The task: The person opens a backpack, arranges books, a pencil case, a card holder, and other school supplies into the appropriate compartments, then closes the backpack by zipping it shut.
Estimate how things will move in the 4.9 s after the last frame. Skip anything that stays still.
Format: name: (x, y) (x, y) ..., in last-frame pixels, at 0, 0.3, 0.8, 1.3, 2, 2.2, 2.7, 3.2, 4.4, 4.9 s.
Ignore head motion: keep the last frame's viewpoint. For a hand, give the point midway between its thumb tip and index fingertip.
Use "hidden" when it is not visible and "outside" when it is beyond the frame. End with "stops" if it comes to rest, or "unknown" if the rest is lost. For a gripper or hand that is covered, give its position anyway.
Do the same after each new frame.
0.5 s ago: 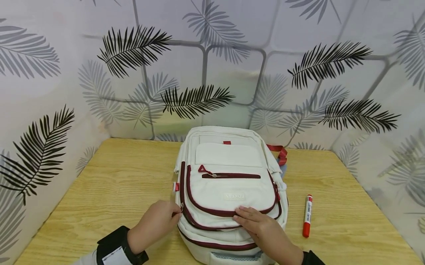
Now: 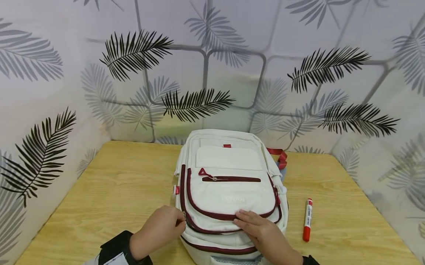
left hand: (186, 219) (189, 224) (200, 236) (214, 240) (216, 247) (215, 249) (212, 230) (208, 225) (208, 223) (207, 222)
right hand: (237, 219) (238, 219) (238, 219) (238, 219) (221, 229) (213, 233) (215, 239) (215, 245) (234, 237) (243, 237)

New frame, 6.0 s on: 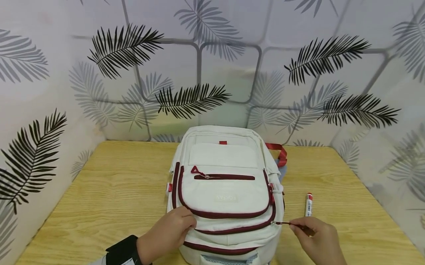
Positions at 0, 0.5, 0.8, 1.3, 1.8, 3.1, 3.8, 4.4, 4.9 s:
white backpack with dark red zippers: (224, 191) (224, 191) (224, 191) (224, 190) (208, 190) stops
left hand: (195, 219) (195, 220) (195, 220) (194, 220) (163, 205) (180, 212) (180, 212) (181, 214) (209, 214)
right hand: (285, 219) (287, 209) (286, 203) (283, 194) (259, 213) (257, 195) (262, 177) (262, 174) (260, 181)

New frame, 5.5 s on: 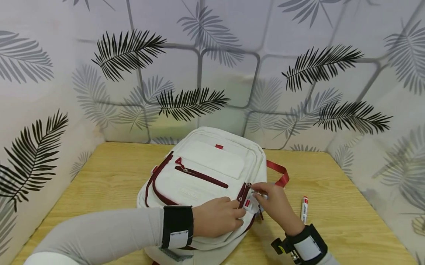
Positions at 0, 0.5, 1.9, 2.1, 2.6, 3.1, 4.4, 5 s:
white backpack with dark red zippers: (203, 190) (203, 191) (203, 191) (202, 190) (202, 191) (201, 190) (214, 191) (217, 192)
left hand: (235, 217) (235, 209) (222, 202) (220, 205) (211, 214) (204, 220) (164, 200) (163, 195)
right hand: (250, 187) (241, 190) (236, 189) (236, 189) (236, 189) (235, 189) (252, 185) (256, 183)

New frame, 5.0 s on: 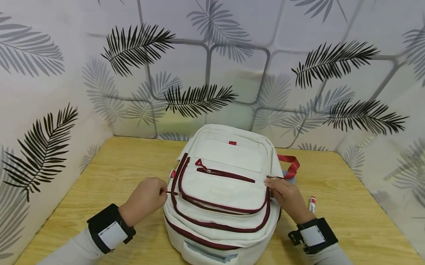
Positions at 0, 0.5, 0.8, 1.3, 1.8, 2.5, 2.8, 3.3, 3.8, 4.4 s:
left hand: (169, 191) (173, 180) (172, 175) (178, 168) (191, 166) (205, 189) (204, 191) (203, 195) (202, 187) (205, 161)
right hand: (263, 181) (266, 183) (265, 184) (266, 184) (277, 181) (305, 203) (302, 206) (302, 211) (301, 216) (285, 203)

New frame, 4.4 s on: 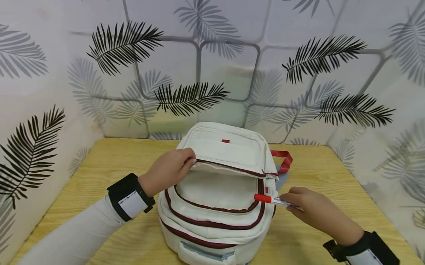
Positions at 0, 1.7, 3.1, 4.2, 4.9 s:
red and white marker: (276, 202) (219, 170) hidden hidden hidden
left hand: (197, 160) (199, 158) (194, 194) (173, 172) (172, 181)
right hand: (278, 199) (235, 161) (248, 199) (237, 205) (226, 202)

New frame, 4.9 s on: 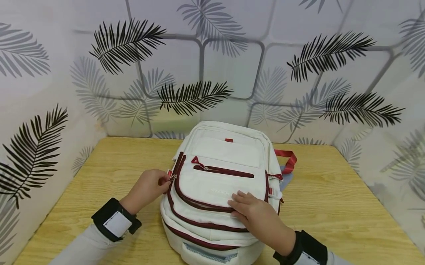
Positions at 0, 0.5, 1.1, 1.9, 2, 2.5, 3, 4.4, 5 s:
left hand: (174, 181) (175, 189) (186, 204) (201, 213) (204, 215) (214, 216) (219, 213) (199, 199) (197, 197)

